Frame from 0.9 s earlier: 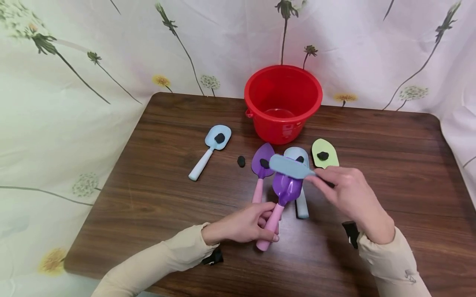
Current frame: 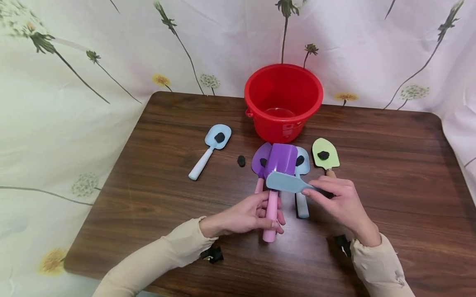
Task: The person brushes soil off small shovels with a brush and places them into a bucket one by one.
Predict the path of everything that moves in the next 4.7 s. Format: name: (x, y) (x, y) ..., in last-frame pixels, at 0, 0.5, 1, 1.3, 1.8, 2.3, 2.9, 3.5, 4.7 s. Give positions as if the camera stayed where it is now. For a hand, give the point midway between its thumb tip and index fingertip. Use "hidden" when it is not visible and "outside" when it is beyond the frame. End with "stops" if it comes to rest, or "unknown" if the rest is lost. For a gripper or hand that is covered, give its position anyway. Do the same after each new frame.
purple square shovel with pink handle: (274, 191) (275, 189) (274, 186) (276, 193) (279, 195) (280, 199) (282, 203) (273, 193) (276, 192)
blue-gray brush: (298, 186) (314, 165) (301, 177) (294, 185) (316, 162) (291, 191) (313, 161) (300, 187) (294, 180)
left hand: (270, 216) (267, 220) (267, 216) (267, 220) (267, 227) (269, 226) (268, 232) (268, 218) (267, 222)
right hand: (294, 191) (306, 174) (297, 182) (290, 190) (312, 171) (288, 196) (305, 166) (298, 192) (290, 184)

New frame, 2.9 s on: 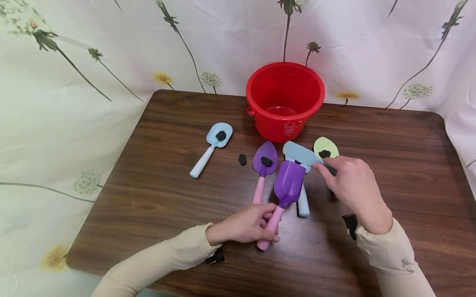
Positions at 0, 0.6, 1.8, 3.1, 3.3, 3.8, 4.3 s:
purple square shovel with pink handle: (283, 201) (274, 191) (277, 190) (283, 200) (275, 190) stops
blue-gray brush: (314, 160) (301, 185) (295, 179) (312, 162) (297, 178) (304, 180) (313, 166)
left hand: (269, 230) (269, 216) (267, 221) (269, 228) (268, 219) stops
right hand: (306, 165) (299, 191) (292, 182) (305, 170) (294, 183) (301, 186) (307, 176)

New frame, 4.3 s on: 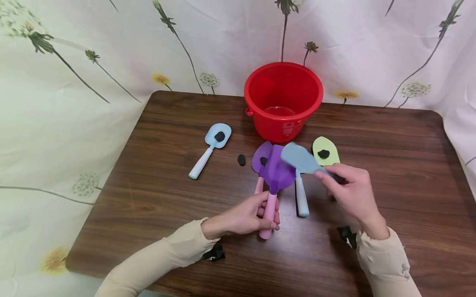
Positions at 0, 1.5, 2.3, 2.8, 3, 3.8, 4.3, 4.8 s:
purple square shovel with pink handle: (274, 188) (275, 189) (274, 190) (278, 190) (281, 196) (276, 187) stops
blue-gray brush: (312, 166) (287, 177) (290, 183) (290, 170) (303, 157) (296, 180) (313, 161) (294, 174)
right hand: (306, 176) (285, 181) (288, 185) (288, 176) (297, 167) (291, 185) (304, 171) (292, 179)

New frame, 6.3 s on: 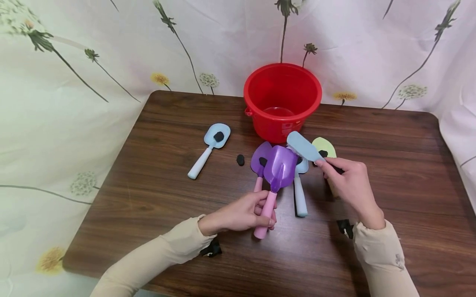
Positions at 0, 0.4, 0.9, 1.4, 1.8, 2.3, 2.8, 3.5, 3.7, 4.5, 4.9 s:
purple square shovel with pink handle: (274, 187) (276, 189) (279, 196) (270, 183) (272, 188) (269, 169) (258, 110) (254, 108) (256, 109) (260, 103) (260, 103)
blue-gray brush: (314, 156) (291, 181) (307, 162) (309, 171) (322, 166) (332, 159) (335, 159) stops
left hand: (264, 217) (264, 217) (264, 223) (262, 212) (257, 219) (255, 196) (246, 131) (243, 111) (243, 110) (233, 114) (235, 166)
right hand: (307, 164) (288, 183) (303, 169) (307, 177) (315, 172) (325, 166) (329, 167) stops

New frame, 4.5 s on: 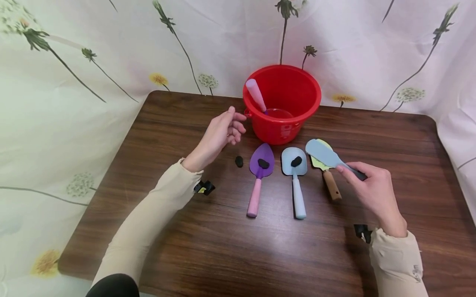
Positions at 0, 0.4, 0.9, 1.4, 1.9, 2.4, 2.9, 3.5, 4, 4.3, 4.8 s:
blue-gray brush: (335, 160) (336, 161) (330, 166) (325, 169) (319, 168) (304, 169) (283, 181) (282, 179) (284, 174) (281, 170) (280, 157)
purple pointed shovel with pink handle: (259, 177) (259, 177) (259, 177) (258, 177) (257, 177) (259, 185) (259, 188) (258, 190) (257, 192) (254, 193) (252, 197)
black lump of soil: (263, 164) (263, 164) (263, 164) (263, 164) (263, 165) (266, 171) (265, 168) (265, 167) (265, 162) (264, 157) (261, 182)
left hand: (232, 115) (233, 167) (241, 188) (246, 188) (251, 196) (253, 205) (255, 209) (254, 216) (253, 218) (250, 219) (249, 222)
right hand: (329, 169) (331, 169) (326, 174) (321, 176) (315, 175) (302, 176) (279, 187) (278, 186) (279, 179) (277, 175) (277, 167)

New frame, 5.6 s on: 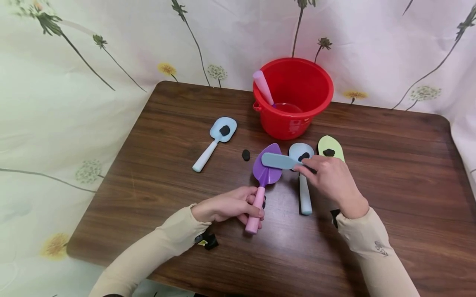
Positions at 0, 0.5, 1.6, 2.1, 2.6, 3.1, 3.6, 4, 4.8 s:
blue-gray brush: (292, 164) (286, 172) (283, 173) (299, 154) (288, 175) (296, 152) (290, 174) (296, 159) (289, 164)
right hand: (289, 170) (284, 177) (281, 177) (297, 163) (286, 184) (297, 164) (289, 182) (296, 168) (289, 175)

